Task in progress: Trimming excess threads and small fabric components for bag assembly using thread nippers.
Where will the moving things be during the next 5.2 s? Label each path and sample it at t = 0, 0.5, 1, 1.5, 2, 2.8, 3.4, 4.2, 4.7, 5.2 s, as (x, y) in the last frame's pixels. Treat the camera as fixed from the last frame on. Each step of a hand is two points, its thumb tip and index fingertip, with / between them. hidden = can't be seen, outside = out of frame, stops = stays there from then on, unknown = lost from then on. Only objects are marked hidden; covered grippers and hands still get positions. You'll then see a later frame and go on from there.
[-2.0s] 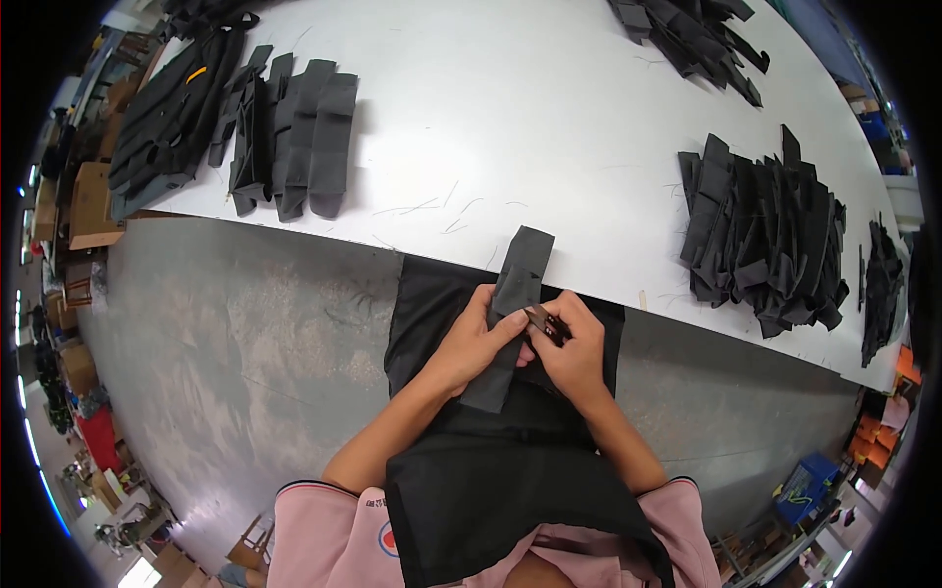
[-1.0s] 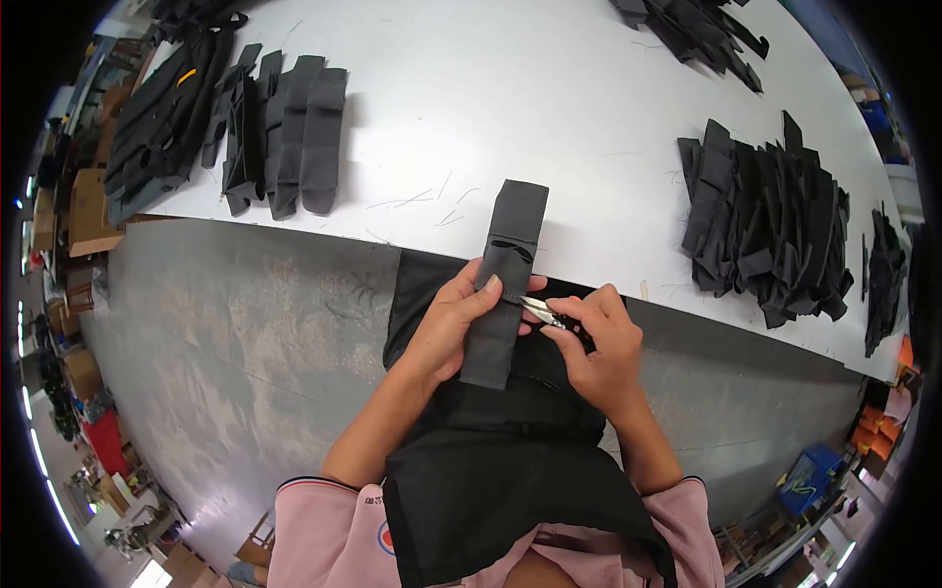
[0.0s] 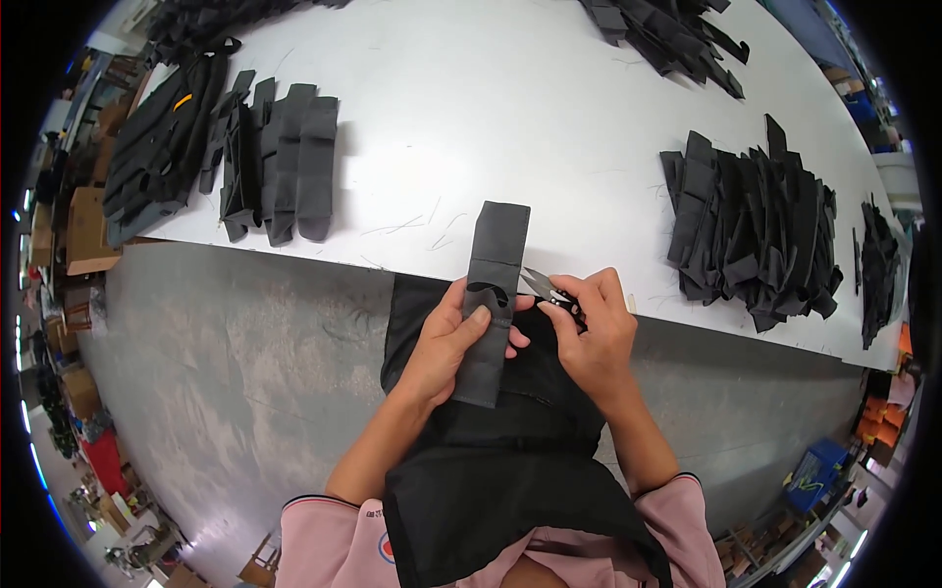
thread nippers with orange cord: (553, 293) (558, 293) (565, 296) (578, 304) (589, 304) (545, 305) (546, 309) (564, 308) (548, 297) (539, 345)
black fabric strap with loop: (490, 303) (497, 303) (503, 311) (508, 320) (510, 320) (519, 316) (522, 318) (525, 315) (519, 306) (464, 260)
left hand: (492, 305)/(502, 281) (498, 308)/(507, 282) (495, 313)/(513, 296) (497, 324)/(517, 312) (502, 325)/(520, 306) (516, 333)/(514, 285) (515, 335)/(514, 289) (517, 334)/(512, 290) (507, 330)/(509, 279) (453, 253)/(478, 253)
right hand: (550, 303)/(560, 282) (553, 300)/(562, 280) (563, 306)/(570, 285) (583, 315)/(581, 291) (589, 312)/(595, 292) (549, 316)/(551, 286) (565, 319)/(549, 287) (565, 314)/(568, 289) (549, 306)/(551, 287) (537, 352)/(538, 328)

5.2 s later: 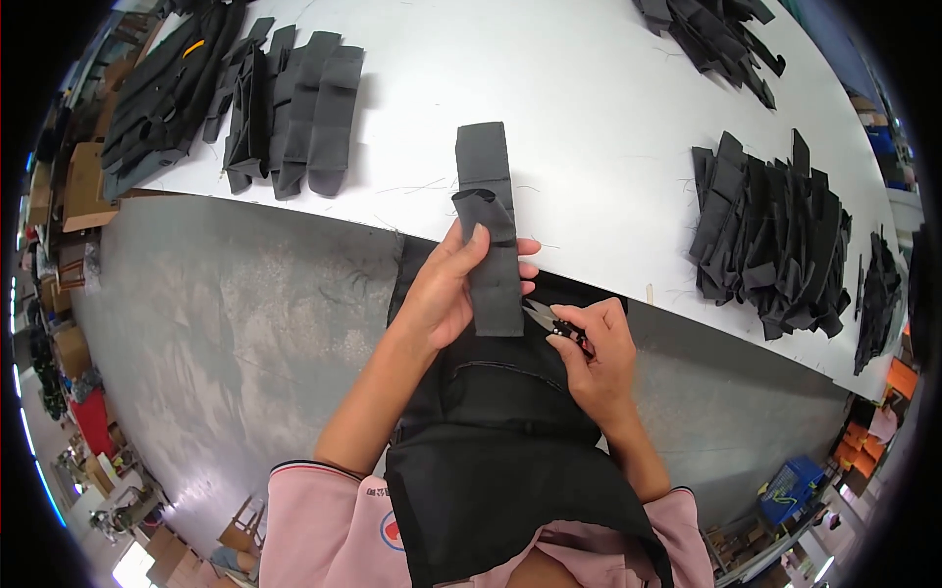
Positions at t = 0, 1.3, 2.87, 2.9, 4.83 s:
thread nippers with orange cord: (559, 326) (551, 344) (518, 340) (521, 341) (543, 315)
left hand: (479, 220)/(503, 223) (475, 206)/(492, 207) stops
right hand: (556, 333)/(560, 308) (550, 350)/(553, 328) (525, 353)/(522, 329) (528, 355)/(526, 330) (549, 327)/(552, 301)

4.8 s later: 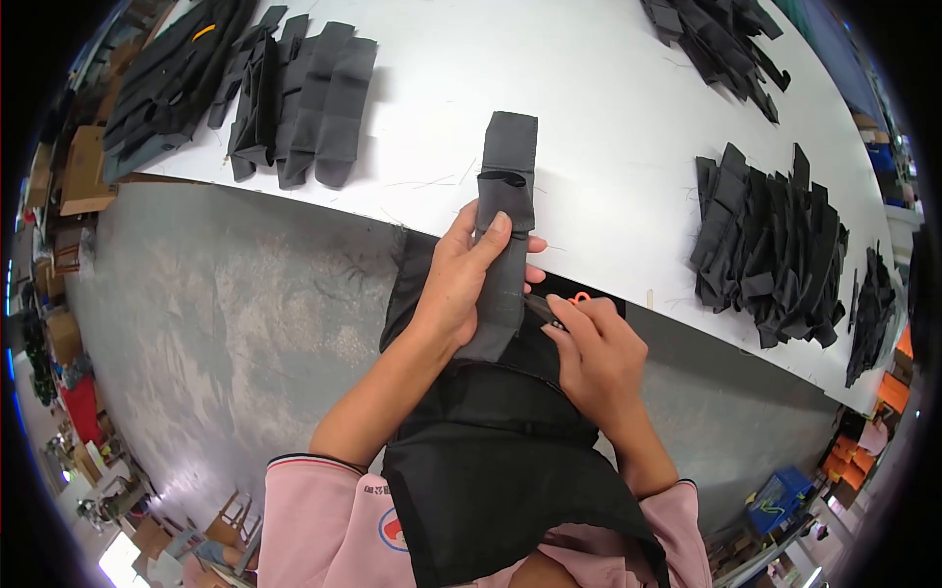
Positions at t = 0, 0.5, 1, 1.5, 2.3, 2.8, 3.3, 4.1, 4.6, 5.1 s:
thread nippers with orange cord: (549, 316) (525, 318) (528, 318) (542, 345) (557, 307) (610, 242) (586, 310) (578, 326) stops
black fabric strap with loop: hidden (506, 242) (502, 244) (508, 251) (526, 286) (536, 310) (510, 329) stops
right hand: (554, 328)/(559, 302) (526, 328)/(533, 303) (527, 324)/(535, 305) (523, 337)/(527, 321) (538, 302)/(548, 286) (576, 240)/(575, 251) (566, 308)/(576, 290) (571, 333)/(582, 311) (573, 339)/(587, 321) (566, 336)/(578, 318)

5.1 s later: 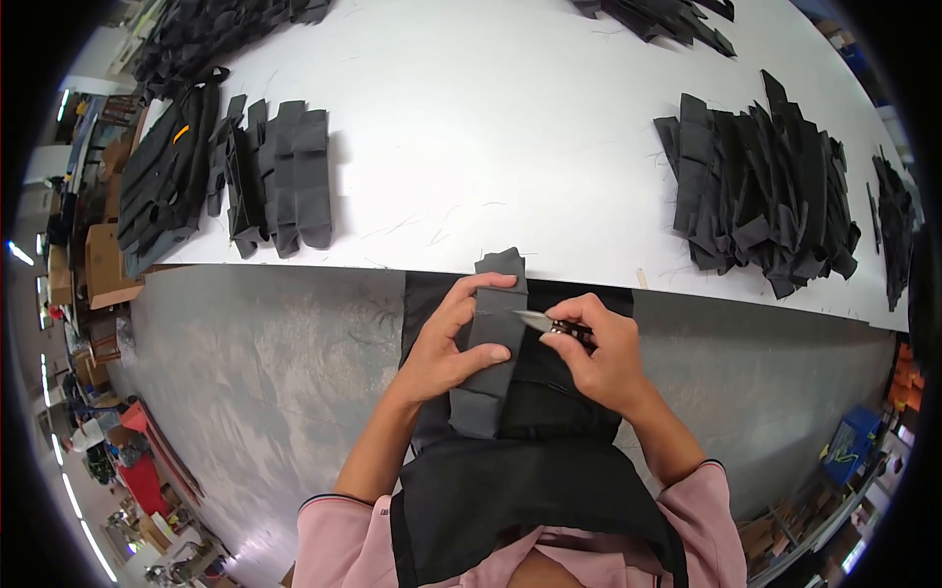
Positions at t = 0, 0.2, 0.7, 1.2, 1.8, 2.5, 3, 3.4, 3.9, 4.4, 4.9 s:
thread nippers with orange cord: (555, 326) (534, 328) (533, 327) (541, 293) (539, 374) (530, 212) (453, 216) (374, 210) (467, 217) (506, 242) (521, 249)
black fabric strap with loop: (492, 340) (493, 342) (493, 343) (485, 342) (484, 285) (470, 245) (428, 256) (358, 231) (413, 251) (402, 243) (460, 241)
left hand: (510, 356)/(512, 317) (511, 358)/(513, 320) (511, 361)/(515, 325) (476, 279)/(495, 278) (452, 222)/(458, 218) (512, 245)/(491, 235) (427, 253)/(431, 251) (377, 256)/(367, 240) (418, 265)/(416, 254) (392, 249)/(409, 243) (458, 254)/(462, 245)
right hand: (546, 337)/(553, 317) (534, 336)/(532, 312) (535, 337)/(537, 319) (541, 315)/(548, 298) (525, 352)/(487, 359) (502, 226)/(515, 237) (423, 227)/(434, 236) (361, 230)/(373, 235) (449, 242)/(454, 238) (495, 259)/(493, 215) (521, 255)/(522, 230)

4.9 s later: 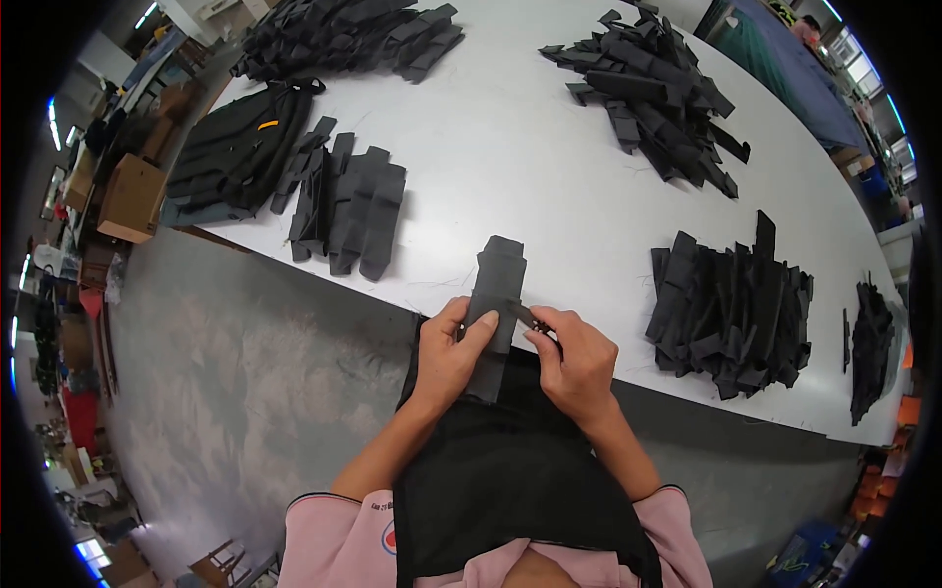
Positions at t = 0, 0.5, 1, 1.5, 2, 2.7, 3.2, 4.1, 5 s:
thread nippers with orange cord: (536, 323) (530, 319) (520, 323) (526, 327) (528, 331) (526, 334) (527, 297) (523, 358) (525, 358)
black fabric strap with loop: (495, 309) (489, 305) (468, 283) (491, 316) (470, 274) (487, 345) (500, 351) (477, 341) (484, 347)
left hand: (492, 317)/(494, 312) (490, 321)/(487, 315) (489, 322)/(484, 310) (499, 331)/(493, 323) (485, 328)/(491, 310) (481, 313)/(480, 341) (482, 323)/(493, 337) (463, 310)/(471, 319) (477, 318)/(480, 328)
right hand: (534, 328)/(540, 312) (527, 329)/(536, 313) (519, 331)/(525, 316) (520, 332)/(528, 317) (526, 340)/(534, 322) (508, 341)/(511, 316) (505, 302)/(512, 313) (520, 364)/(526, 349) (521, 367)/(527, 352)

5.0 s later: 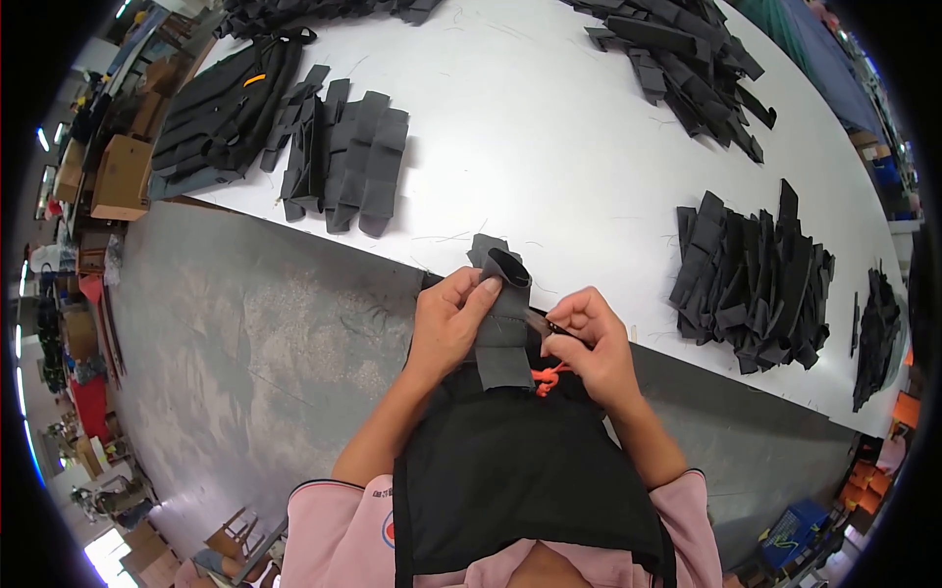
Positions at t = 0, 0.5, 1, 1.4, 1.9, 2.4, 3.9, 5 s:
thread nippers with orange cord: (551, 326) (536, 338) (569, 332) (577, 307) (684, 276) (721, 287) (591, 275) (563, 245)
black fabric strap with loop: (503, 312) (512, 314) (512, 311) (508, 306) (327, 128) (319, 146) stops
bunch of black fabric straps: (721, 275) (721, 275) (721, 275) (721, 275) (721, 275) (728, 262) (643, 216) (643, 216)
black fabric strap: hidden hidden hidden hidden hidden hidden (553, 245) (527, 223)
left hand: (496, 280)/(498, 291) (503, 283)/(505, 291) (504, 279)/(504, 296) (492, 287)/(504, 283) (318, 166)/(311, 149) (472, 234)/(476, 202) (540, 250)/(539, 230) (528, 270)/(506, 237)
right hand: (547, 337)/(552, 319) (530, 344)/(544, 327) (545, 331)/(560, 318) (563, 306)/(551, 318) (674, 272)/(686, 264) (712, 275)/(741, 264) (553, 296)/(555, 256) (522, 262)/(549, 246)

